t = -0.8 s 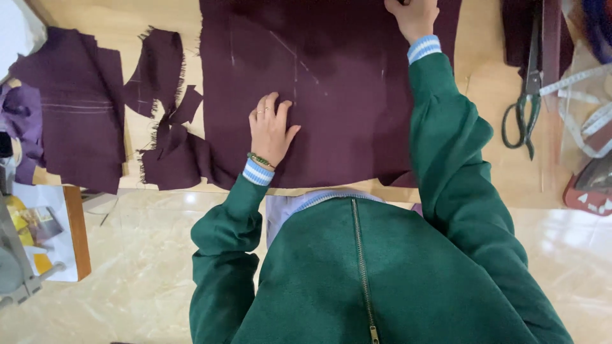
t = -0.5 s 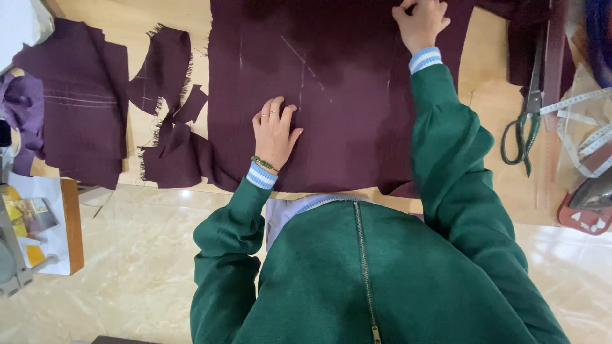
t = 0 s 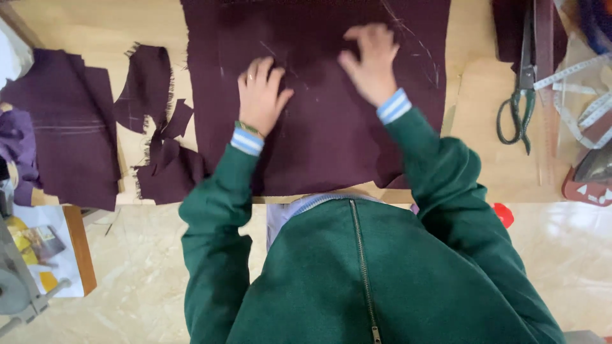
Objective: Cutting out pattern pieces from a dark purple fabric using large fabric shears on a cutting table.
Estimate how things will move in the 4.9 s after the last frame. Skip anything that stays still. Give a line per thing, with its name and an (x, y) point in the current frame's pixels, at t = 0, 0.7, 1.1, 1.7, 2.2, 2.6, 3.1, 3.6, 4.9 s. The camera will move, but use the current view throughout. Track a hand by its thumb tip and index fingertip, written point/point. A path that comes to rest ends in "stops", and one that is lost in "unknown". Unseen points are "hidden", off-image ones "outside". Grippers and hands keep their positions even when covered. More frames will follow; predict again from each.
left hand: (292, 91)/(281, 71) (288, 60)/(285, 29) (279, 57)/(272, 21) (302, 150)/(304, 133) (337, 130)/(344, 112) (323, 131)/(317, 121) (343, 98)/(339, 78) (344, 125)/(355, 94) (341, 200)/(321, 176)
right hand: (343, 57)/(347, 39) (414, 114)/(433, 98) (420, 150)/(437, 137) (418, 162)/(434, 153) (426, 162)/(436, 155) (426, 161)/(436, 155) (420, 141)/(433, 134) (418, 149)/(430, 142) (402, 176)/(406, 164)

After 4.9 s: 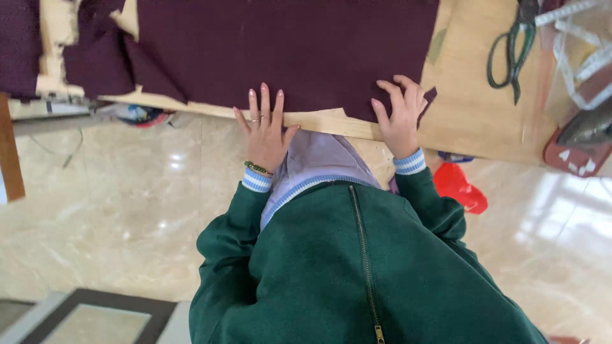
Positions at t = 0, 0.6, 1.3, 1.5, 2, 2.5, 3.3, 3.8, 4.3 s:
large fabric shears with dark green handles: (525, 19) (525, 19) (525, 19) (525, 19) (525, 19) (525, 19) (525, 19) (515, 50) (505, 83)
left hand: (303, 124)/(282, 91) (199, 92)/(165, 63) (153, 64)/(131, 27) (150, 56)/(131, 20) (213, 92)/(211, 51) (285, 114)/(293, 79) (306, 127)/(312, 97) (300, 130)/(304, 109) (300, 125)/(307, 108)
right hand: (372, 99)/(378, 85) (282, 85)/(282, 67) (214, 73)/(214, 55) (212, 72)/(214, 54) (246, 88)/(253, 70) (315, 110)/(322, 93) (508, 67)/(527, 50) (505, 65)/(555, 35) (485, 135)/(517, 118)

